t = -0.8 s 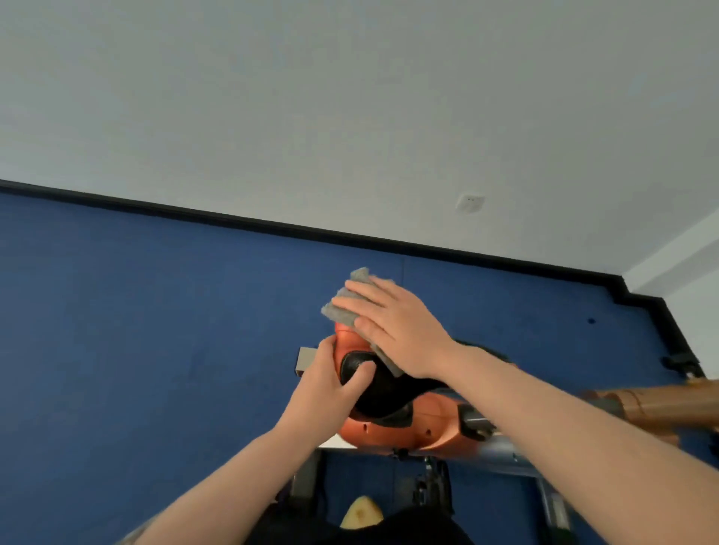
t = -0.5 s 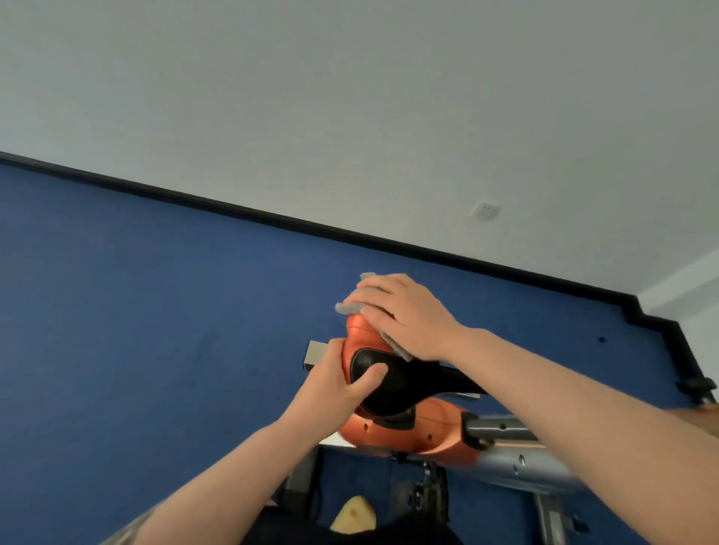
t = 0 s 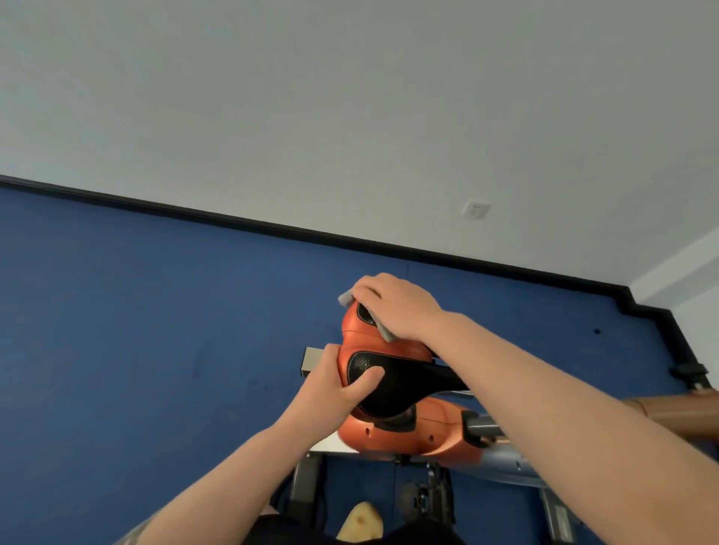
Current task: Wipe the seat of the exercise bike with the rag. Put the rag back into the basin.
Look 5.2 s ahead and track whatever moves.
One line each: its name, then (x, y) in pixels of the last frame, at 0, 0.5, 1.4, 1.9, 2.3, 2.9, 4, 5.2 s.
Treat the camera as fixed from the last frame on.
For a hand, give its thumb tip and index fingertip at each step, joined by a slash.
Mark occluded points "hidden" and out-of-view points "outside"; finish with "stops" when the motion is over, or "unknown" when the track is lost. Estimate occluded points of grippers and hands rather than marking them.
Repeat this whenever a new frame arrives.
gray rag: (373, 317) (362, 323) (420, 326) (494, 335) (499, 354) (404, 302) (466, 348) (398, 391)
left hand: (379, 367)/(359, 362) (377, 365)/(362, 354) (374, 337)/(376, 291) (384, 312)/(394, 289) (389, 312)/(398, 293) (357, 283)/(382, 270) (368, 293)/(388, 280) (428, 390)/(424, 383)
right hand: (351, 290)/(340, 300) (348, 309)/(335, 313) (425, 318)/(422, 313) (461, 337)/(466, 321) (469, 350)/(508, 342) (355, 310)/(375, 286) (424, 359)/(463, 345) (376, 393)/(414, 391)

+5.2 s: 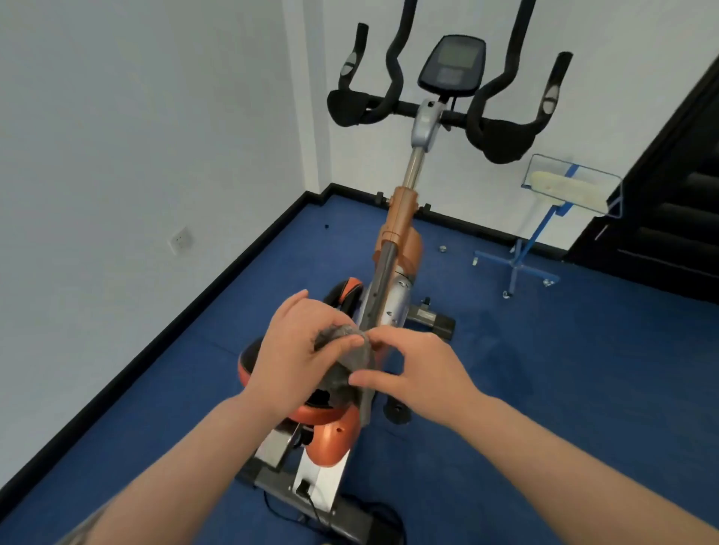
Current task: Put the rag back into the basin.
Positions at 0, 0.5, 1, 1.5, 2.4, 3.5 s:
gray rag: (352, 356) (544, 372) outside outside (697, 188) (588, 171)
left hand: (360, 333)/(353, 335) (536, 332)/(521, 324) (632, 291)/(632, 291) (641, 233)/(645, 238) (643, 173)/(645, 177) (570, 158)/(571, 162)
right hand: (349, 373)/(355, 345) (551, 346)/(550, 345) outside outside (702, 169)/(697, 174) (598, 164)/(595, 168)

